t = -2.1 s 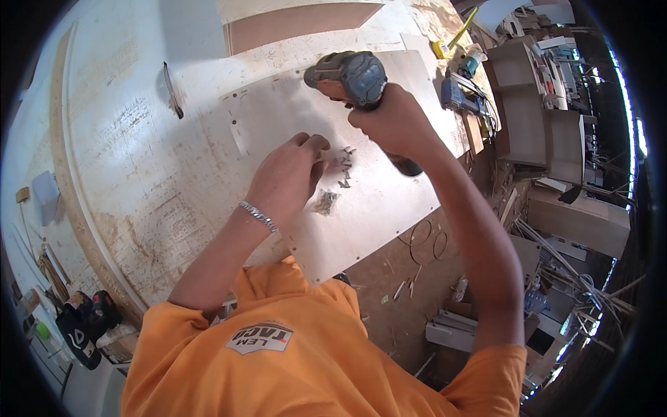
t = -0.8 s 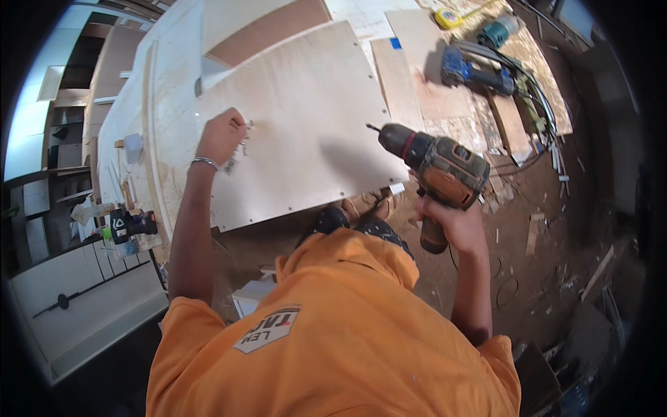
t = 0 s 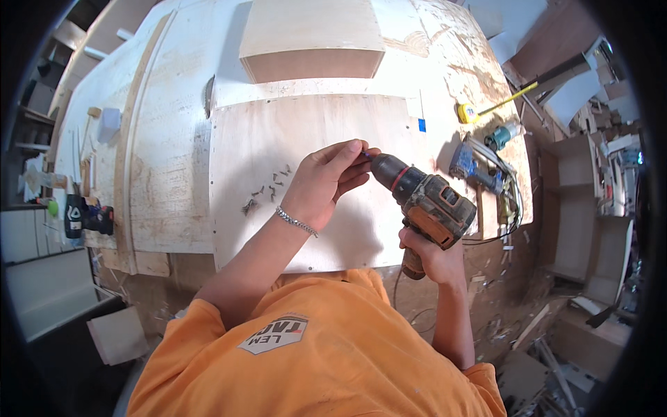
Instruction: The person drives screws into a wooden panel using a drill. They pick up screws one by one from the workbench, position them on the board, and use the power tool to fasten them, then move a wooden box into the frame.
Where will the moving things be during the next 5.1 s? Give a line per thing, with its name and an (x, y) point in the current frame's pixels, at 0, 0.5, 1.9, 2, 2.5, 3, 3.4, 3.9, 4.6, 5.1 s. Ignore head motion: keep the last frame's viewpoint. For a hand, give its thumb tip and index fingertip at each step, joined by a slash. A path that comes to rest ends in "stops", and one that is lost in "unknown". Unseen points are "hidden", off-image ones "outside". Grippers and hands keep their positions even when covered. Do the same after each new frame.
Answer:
orange and black cordless drill: (429, 206) (370, 88) (347, 74) (346, 75) (355, 98) (442, 190) (457, 190) (454, 100) (449, 98) (420, 81)
dark screw: (365, 156) (325, 95) (312, 99) (312, 99) hidden hidden hidden hidden hidden hidden
dark screw: hidden hidden hidden hidden (296, 170) (361, 170) (389, 182) (401, 101) (400, 101) (383, 98)
left hand: (355, 143)/(365, 146) (325, 97)/(334, 91) (289, 186)/(288, 177) (289, 187)/(289, 180) (297, 172)/(295, 164) (357, 176)/(360, 164) (386, 182)/(388, 174) (392, 99)/(401, 100) (389, 99)/(400, 98) (384, 100)/(391, 92)
right hand: (404, 233)/(407, 213) (370, 119)/(370, 110) (357, 98)/(366, 98) (359, 99)/(365, 97) (365, 128)/(366, 123) (430, 227)/(423, 203) (450, 231)/(436, 209) (454, 137)/(446, 123) (448, 132)/(439, 118) (426, 111)/(425, 108)

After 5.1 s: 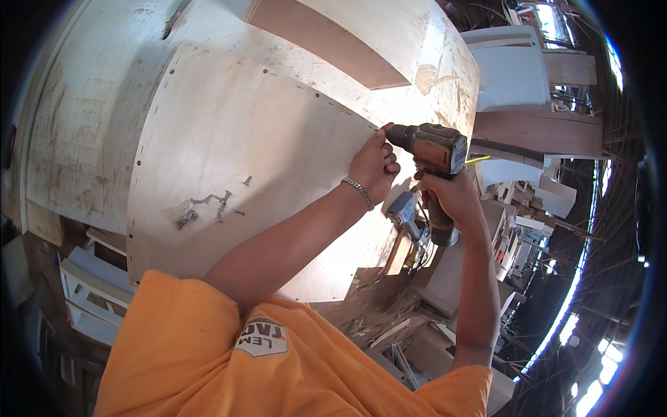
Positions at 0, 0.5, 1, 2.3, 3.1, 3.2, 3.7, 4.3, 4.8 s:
orange and black cordless drill: (436, 149) (430, 143) (426, 141) (412, 264) (444, 211) (452, 195) (451, 161) (452, 156) (446, 151)
dark screw: hidden hidden hidden (383, 221) (401, 159) (407, 150) (400, 142) stops
left hand: (381, 132)/(392, 128) (378, 130)/(383, 141) (383, 143)/(393, 143) (385, 221)/(382, 216) (401, 155)/(407, 155) (404, 151)/(411, 146) (398, 143)/(406, 143) (397, 142)/(405, 147) (401, 153)/(408, 150)
right hand: (423, 182)/(421, 173) (422, 178)/(420, 166) (421, 173)/(420, 164) (387, 283)/(389, 259) (420, 226)/(421, 207) (430, 212)/(430, 198) (438, 188)/(437, 184) (442, 186)/(440, 179) (438, 181)/(436, 173)

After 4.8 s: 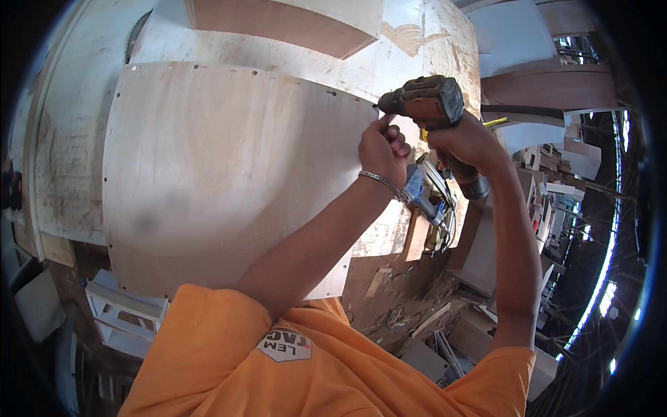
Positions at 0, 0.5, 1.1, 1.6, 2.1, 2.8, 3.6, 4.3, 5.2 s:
orange and black cordless drill: (429, 102) (414, 100) (375, 209) (372, 205) (376, 213) (380, 224) stops
handful of loose dark screws: (174, 203) (174, 203) (174, 203) (174, 203) (174, 203) (182, 177) (194, 212) (302, 266) hidden
small clear bag of screws: (147, 221) (147, 221) (147, 221) (147, 221) (147, 221) (139, 213) (129, 202) hidden hidden
left hand: (385, 119)/(393, 114) (418, 156)/(424, 157) (354, 172)/(360, 142) (356, 226)/(356, 211) (154, 222)/(125, 191) (177, 180)/(183, 169) (133, 173)/(148, 156) (98, 241)/(102, 245) (121, 256)/(127, 243)
right hand: (432, 142)/(429, 133) (418, 138)/(421, 138) (372, 230)/(380, 212) (367, 225)/(382, 207) (359, 234)/(365, 218) (193, 177)/(196, 166) (186, 204)/(208, 197) (326, 232)/(319, 241) (342, 214)/(332, 207)

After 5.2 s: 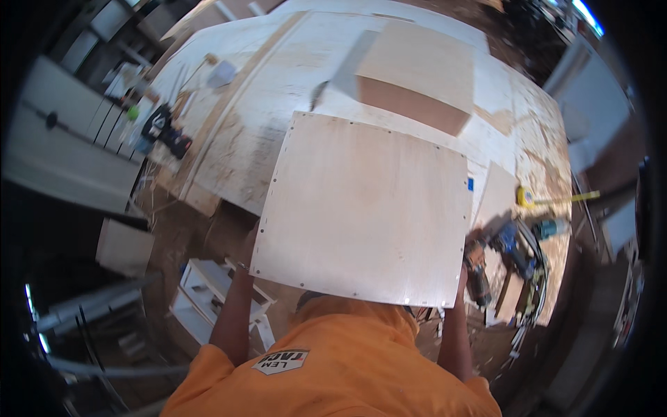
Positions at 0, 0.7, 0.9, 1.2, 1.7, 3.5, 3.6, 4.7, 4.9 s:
orange and black cordless drill: (476, 271) (476, 271) (476, 271) (476, 271) (476, 271) (476, 271) (476, 271) (475, 255) (471, 273)
plywood box with screwed panel: (365, 208) (218, 125) (204, 88) (234, 57) (248, 50) (242, 52) stops
left hand: (258, 231)/(267, 228) (127, 145)/(143, 144) (143, 84)/(157, 91) (198, 31)/(204, 41) (218, 13)/(217, 12) (289, 175)/(283, 173) (288, 177)/(283, 173) (364, 187)/(364, 186) (363, 213)/(368, 216)
right hand: (448, 258)/(441, 252) (304, 151)/(297, 152) (299, 134)/(295, 133) (330, 176)/(326, 172) (443, 175)/(437, 169) (402, 171)/(402, 155) (404, 175)/(405, 154) (472, 267)/(487, 258) (448, 282)/(461, 269)

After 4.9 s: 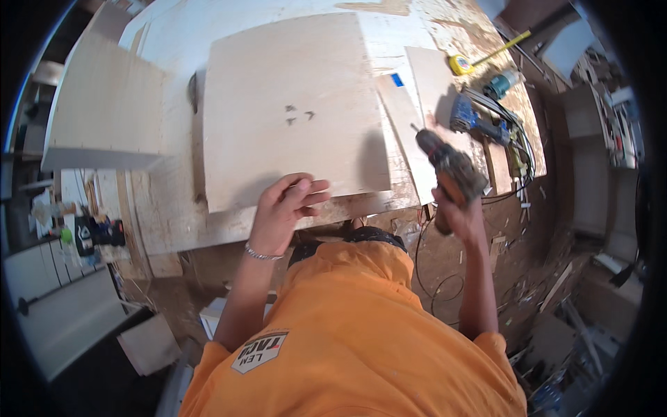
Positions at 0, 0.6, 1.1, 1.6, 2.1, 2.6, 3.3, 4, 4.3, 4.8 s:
orange and black cordless drill: (454, 174) (344, 231) (236, 201) (221, 195) (230, 196) (235, 192) (212, 202) (283, 225) (376, 229) (383, 235)
dark screw: hidden (244, 209) (216, 205) stops
left hand: (305, 183)/(313, 182) (240, 205)/(258, 201) (225, 205)/(233, 192) (224, 203)/(234, 187) (219, 218)/(235, 216) (209, 264)/(211, 271) (174, 207)/(172, 212) (237, 165)/(240, 157) (285, 137)/(283, 132) (285, 178)/(285, 178)
right hand: (435, 195)/(441, 175) (340, 259)/(337, 239) (258, 228)/(251, 200) (244, 221)/(235, 194) (249, 216)/(244, 194) (252, 209)/(249, 189) (239, 229)/(258, 208) (294, 248)/(295, 224) (370, 253)/(369, 227) (374, 259)/(373, 233)

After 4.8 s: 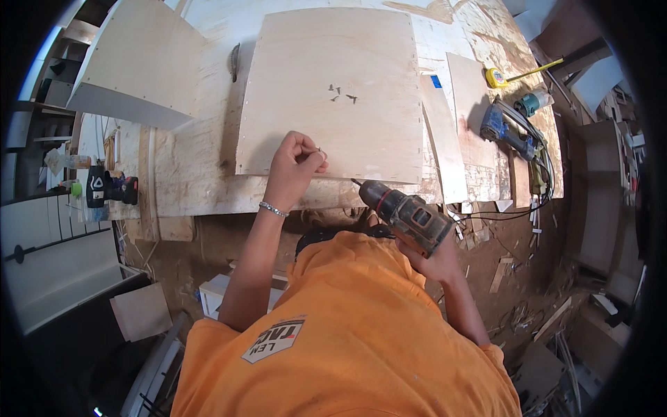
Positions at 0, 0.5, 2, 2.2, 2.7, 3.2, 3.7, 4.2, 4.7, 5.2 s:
orange and black cordless drill: (412, 219) (401, 213) (330, 168) (330, 168) (296, 172) (309, 185) (396, 226) (441, 225) (438, 236) (418, 221)
dark screw: (318, 152) (331, 175) (285, 171) stops
left hand: (321, 152)/(320, 152) (312, 171)/(319, 161) (300, 183)/(310, 174) (271, 232)/(272, 230) (282, 172)/(272, 159) (286, 167)/(292, 159) (338, 98)/(337, 93) (359, 180)/(366, 186) (360, 185)/(370, 191) (356, 183)/(372, 182)
right hand: (399, 244)/(401, 218) (381, 237)/(382, 220) (330, 203)/(332, 169) (324, 194)/(335, 166) (328, 211)/(341, 196) (327, 203)/(339, 189) (398, 246)/(397, 226) (427, 253)/(426, 229) (422, 260)/(422, 239) (409, 248)/(410, 228)

